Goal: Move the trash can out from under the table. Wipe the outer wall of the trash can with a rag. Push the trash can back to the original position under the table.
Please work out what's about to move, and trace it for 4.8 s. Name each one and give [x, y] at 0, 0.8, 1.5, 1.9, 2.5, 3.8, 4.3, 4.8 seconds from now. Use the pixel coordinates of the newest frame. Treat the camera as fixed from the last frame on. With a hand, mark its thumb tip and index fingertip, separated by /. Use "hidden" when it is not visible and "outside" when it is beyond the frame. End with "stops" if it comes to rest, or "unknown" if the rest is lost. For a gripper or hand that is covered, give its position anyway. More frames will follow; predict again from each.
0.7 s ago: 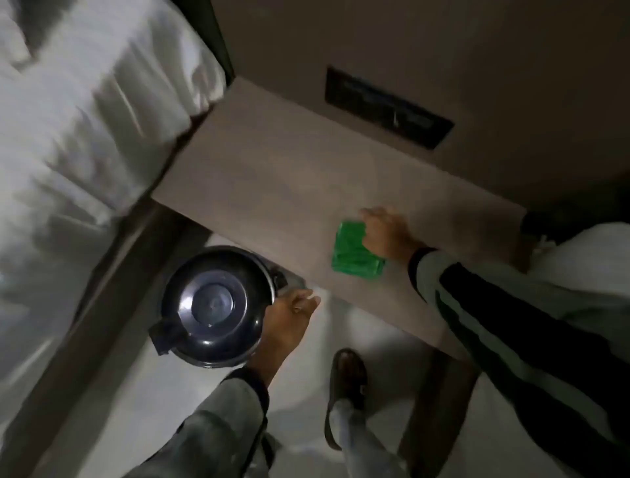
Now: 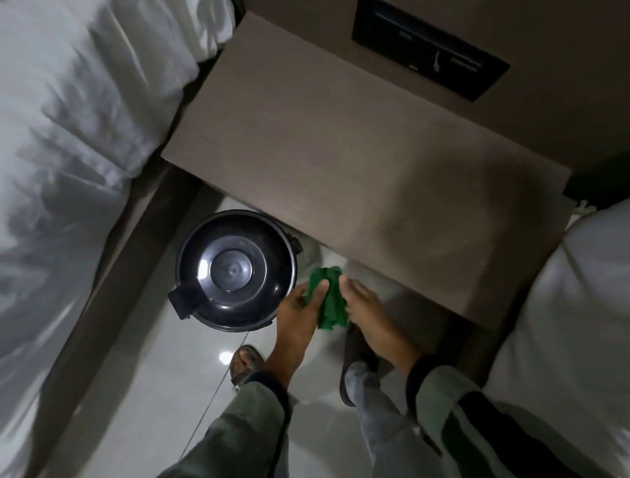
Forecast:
black pedal trash can: [236, 270] [222, 297] [197, 328] [198, 332] [208, 308] [210, 265] [211, 269] [254, 278]
green rag: [329, 297] [349, 327] [254, 294] [267, 294] [268, 278] [288, 274] [258, 291] [331, 308]
left hand: [325, 281]/[327, 288] [284, 294]/[225, 267] [192, 335]/[157, 300] [193, 377]/[173, 329] [205, 298]/[173, 273] [200, 278]/[174, 238] [221, 290]/[176, 252] [296, 300]/[255, 270]
right hand: [337, 279]/[330, 285] [345, 325]/[352, 312] [244, 299]/[258, 285] [262, 296]/[268, 284] [263, 283]/[271, 269] [284, 269]/[297, 264] [257, 289]/[269, 278] [329, 303]/[339, 296]

